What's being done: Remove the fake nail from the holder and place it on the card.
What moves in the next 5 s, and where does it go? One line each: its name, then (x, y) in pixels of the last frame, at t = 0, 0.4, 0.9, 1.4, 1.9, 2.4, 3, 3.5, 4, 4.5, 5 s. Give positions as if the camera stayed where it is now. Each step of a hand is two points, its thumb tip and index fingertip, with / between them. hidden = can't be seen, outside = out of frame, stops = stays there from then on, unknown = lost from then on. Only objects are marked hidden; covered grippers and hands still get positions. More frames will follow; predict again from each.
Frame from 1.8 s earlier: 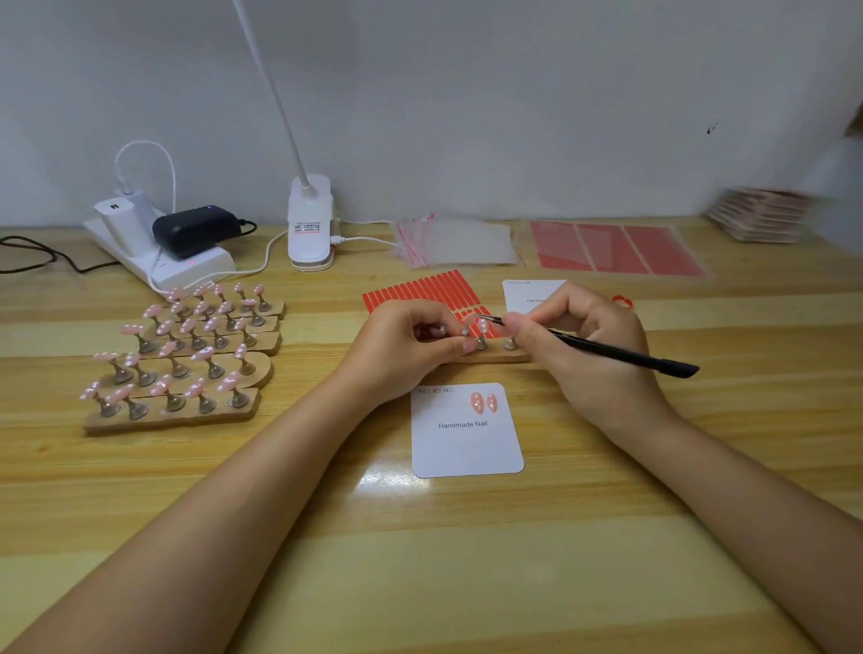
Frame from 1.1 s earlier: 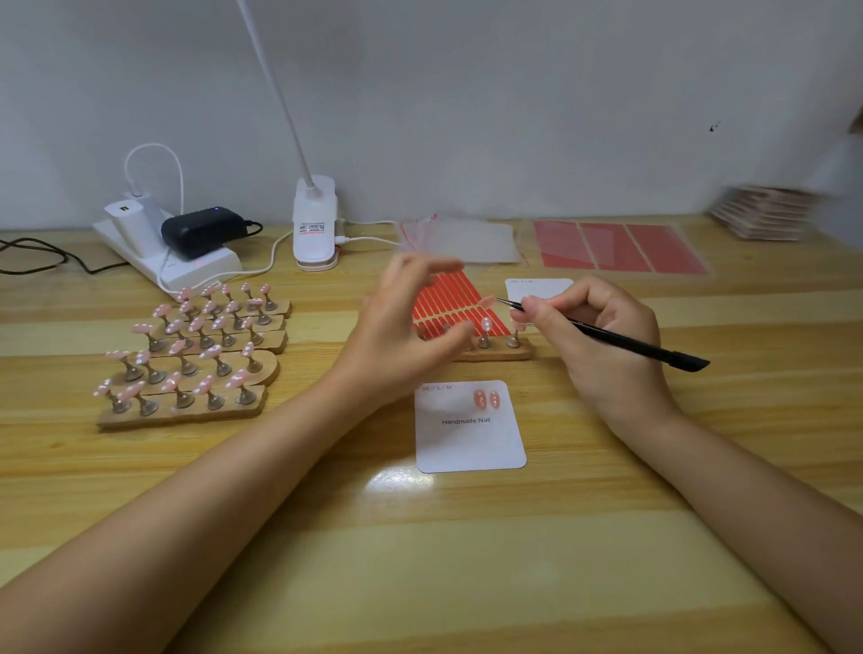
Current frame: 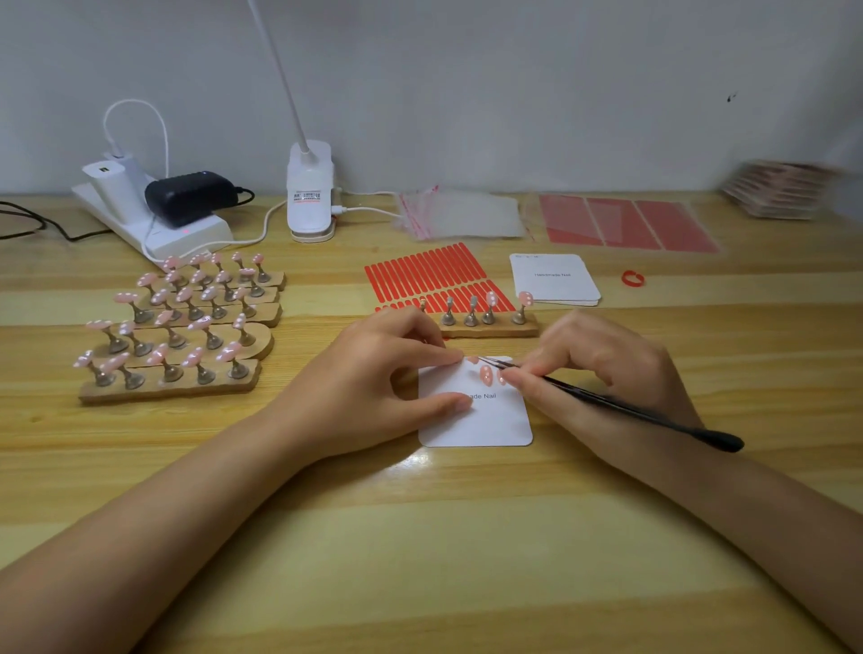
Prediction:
black tweezers: (618, 406) (605, 427) (600, 441) (600, 448) (621, 434) (604, 412) (602, 420) (635, 374) (628, 340) (606, 362) (617, 335)
left hand: (468, 398)/(466, 357) (467, 397)/(465, 355) (467, 397)/(465, 355) (468, 397)/(466, 354) (468, 397)/(466, 356) (468, 398)/(467, 353) (498, 325)/(488, 296) (500, 319)/(490, 319) stops
right hand: (507, 363)/(523, 378) (501, 375)/(516, 382) (503, 378)/(520, 389) (504, 386)/(524, 399) (508, 378)/(523, 389) (496, 382)/(518, 395) (496, 386)/(515, 398) (528, 327)/(547, 344) (540, 290)/(552, 305) (515, 310)/(531, 318) (524, 299)/(539, 312)

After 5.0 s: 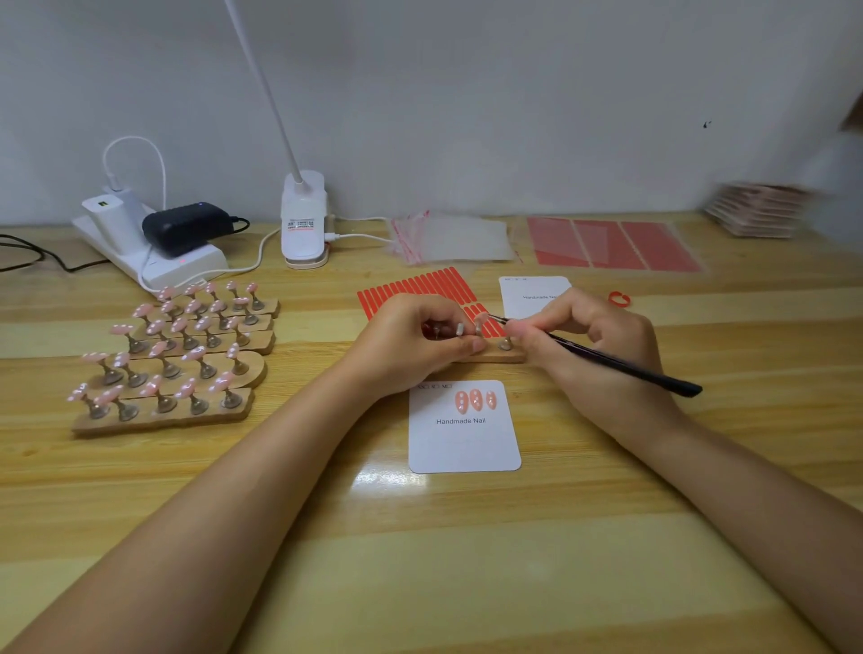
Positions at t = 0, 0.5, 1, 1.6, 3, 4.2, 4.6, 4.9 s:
black tweezers: (600, 359) (604, 353) (635, 322) (636, 317) (560, 454) (551, 483) (558, 441) (559, 442)
pink dotted fake nail: (479, 322) (484, 316) (530, 283) (517, 288) (444, 391) (446, 399) stops
left hand: (483, 344)/(476, 342) (485, 343)/(475, 341) (484, 343)/(474, 343) (491, 329)/(463, 258) (444, 436)/(436, 395) stops
right hand: (510, 325)/(525, 337) (512, 316)/(529, 333) (555, 278)/(571, 299) (557, 277)/(568, 293) (474, 397)/(491, 405) (465, 411)/(499, 422) (465, 396)/(485, 407) (462, 407)/(482, 416)

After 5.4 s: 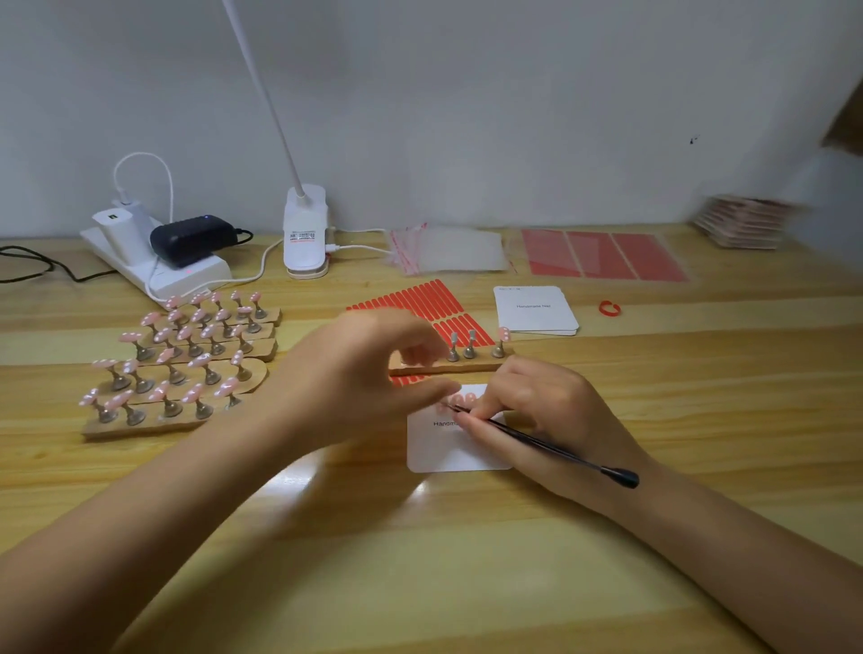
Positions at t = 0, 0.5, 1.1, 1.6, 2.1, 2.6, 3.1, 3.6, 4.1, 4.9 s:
black tweezers: (547, 446) (565, 442) (615, 397) (613, 380) (623, 351) (637, 338) (641, 345) (549, 441) (538, 465) (541, 468)
large pink dotted fake nail: (504, 334) (504, 334) (504, 334) (504, 334) (503, 334) (515, 312) (506, 307) (432, 396) (428, 409) (425, 402)
left hand: (468, 391)/(452, 359) (504, 346)/(494, 341) (507, 343)/(498, 344) (508, 344)/(499, 345) (505, 341)/(494, 343) (506, 346)/(499, 339) (419, 383)/(416, 370) (428, 437)/(430, 377) stops
right hand: (460, 409)/(476, 421) (472, 408)/(488, 417) (532, 352)/(547, 358) (525, 345)/(546, 360) (533, 326)/(557, 345) (555, 299)/(574, 317) (550, 302)/(570, 319) (456, 396)/(473, 407) (452, 409)/(474, 418) (456, 401)/(486, 419)

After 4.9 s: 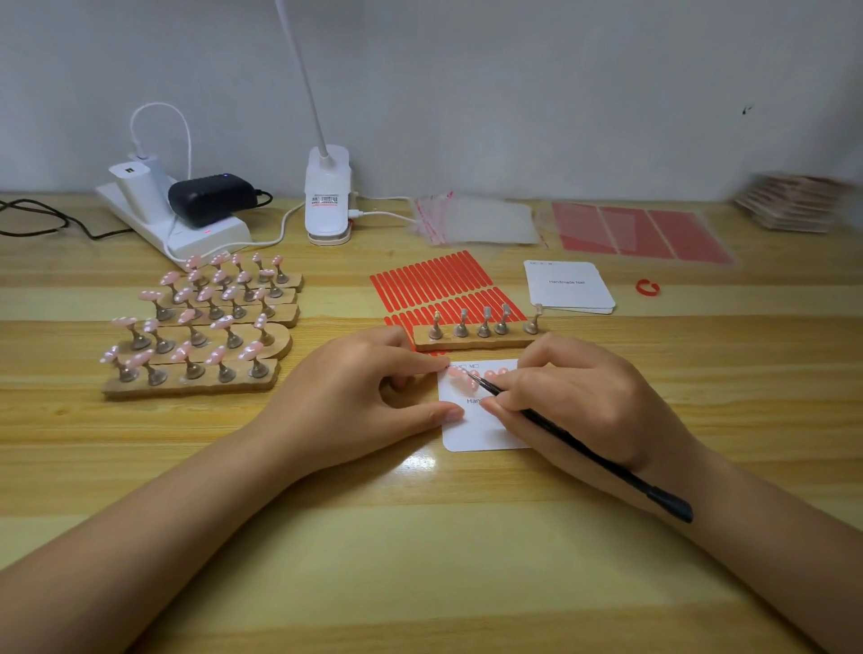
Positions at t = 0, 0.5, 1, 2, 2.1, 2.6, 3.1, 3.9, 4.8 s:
black tweezers: (583, 449) (565, 473) (564, 475) (580, 427) (579, 428) (628, 396) (624, 401) (702, 367) (655, 369)
white Handmade Nail card: (494, 405) (494, 405) (494, 405) (494, 405) (494, 405) (494, 411) (498, 419) (452, 365) (455, 385)
pink dotted fake nail: (489, 379) (489, 379) (489, 379) (489, 379) (489, 379) (491, 387) (505, 392) (479, 364) (485, 389)
pink dotted fake nail: (473, 382) (473, 382) (473, 382) (473, 382) (473, 382) (474, 387) (486, 389) (476, 345) (485, 370)
large pink dotted fake nail: (456, 376) (459, 381) (457, 383) (456, 382) (456, 383) (457, 387) (468, 386) (472, 327) (483, 350)
left hand: (466, 410)/(465, 354) (462, 412)/(461, 372) (461, 410)/(465, 373) (458, 410)/(456, 362) (466, 410)/(461, 358) (490, 465)/(471, 366) (483, 474)/(481, 346) (457, 340)/(471, 326) (485, 375)/(487, 358)
right hand: (493, 375)/(523, 396) (500, 386)/(522, 415) (496, 393)/(522, 425) (485, 388)/(491, 400) (486, 388)/(492, 398) (541, 330)/(536, 366) (532, 359)/(559, 355) (633, 267)/(542, 297) (562, 335)/(572, 334)

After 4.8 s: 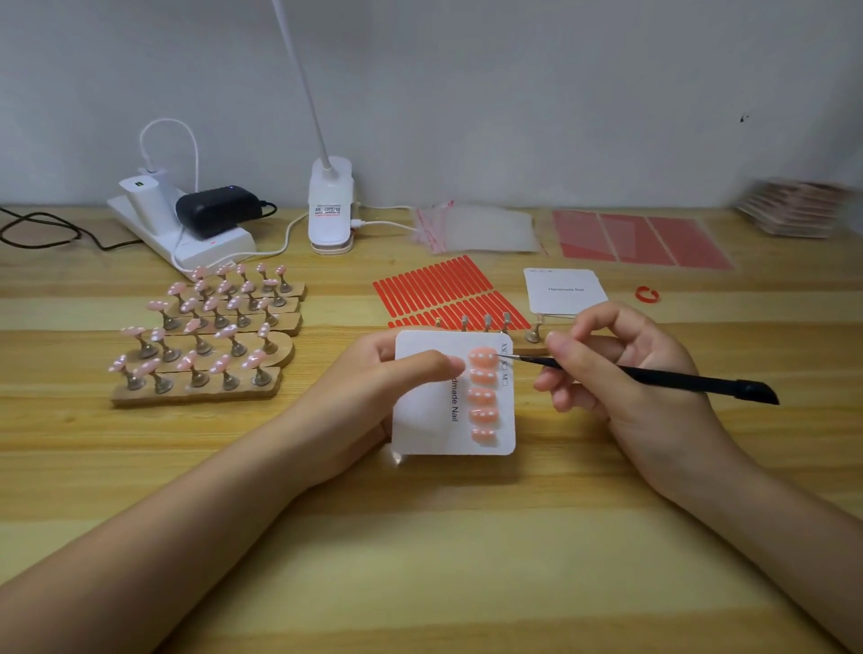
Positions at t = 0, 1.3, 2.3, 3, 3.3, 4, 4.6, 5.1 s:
black tweezers: (647, 376) (644, 380) (648, 376) (627, 373) (627, 373) (640, 373) (639, 377) (634, 380)
left hand: (481, 382)/(483, 366) (462, 374)/(480, 365) (468, 381)/(482, 374) (468, 386)/(479, 366) (467, 385)/(483, 370) (490, 383)/(484, 354) (474, 383)/(494, 367) (466, 403)/(483, 358)
right hand: (555, 344)/(567, 342) (554, 353)/(577, 352) (529, 358)/(585, 359) (546, 362)/(575, 357) (548, 363)/(576, 358) (549, 353)/(589, 353) (544, 360)/(585, 360) (547, 366)/(587, 371)

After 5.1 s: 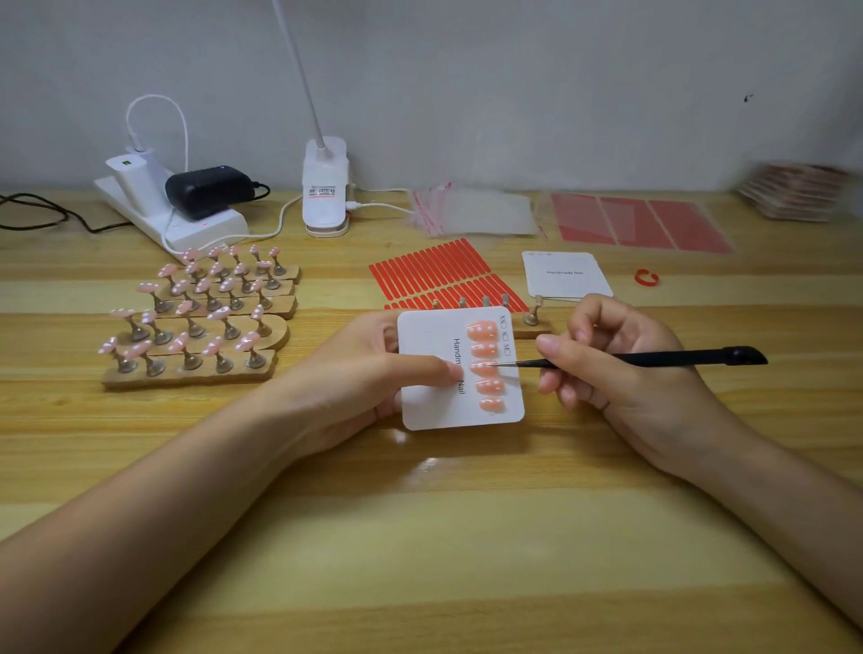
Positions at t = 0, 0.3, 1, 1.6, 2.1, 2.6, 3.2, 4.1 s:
black tweezers: (634, 359) (650, 368) (628, 358) (628, 359) (644, 356) (639, 359) (637, 357) (645, 373)
left hand: (463, 384)/(481, 339) (465, 386)/(479, 341) (461, 391)/(483, 343) (474, 398)/(490, 346) (486, 385)/(488, 347) (486, 379)/(495, 327) (459, 395)/(478, 329) (461, 388)/(475, 330)
right hand: (546, 346)/(587, 350) (518, 348)/(585, 360) (547, 350)/(596, 353) (525, 347)/(589, 356) (532, 348)/(605, 353) (527, 362)/(599, 360) (550, 348)/(598, 359) (518, 352)/(587, 366)

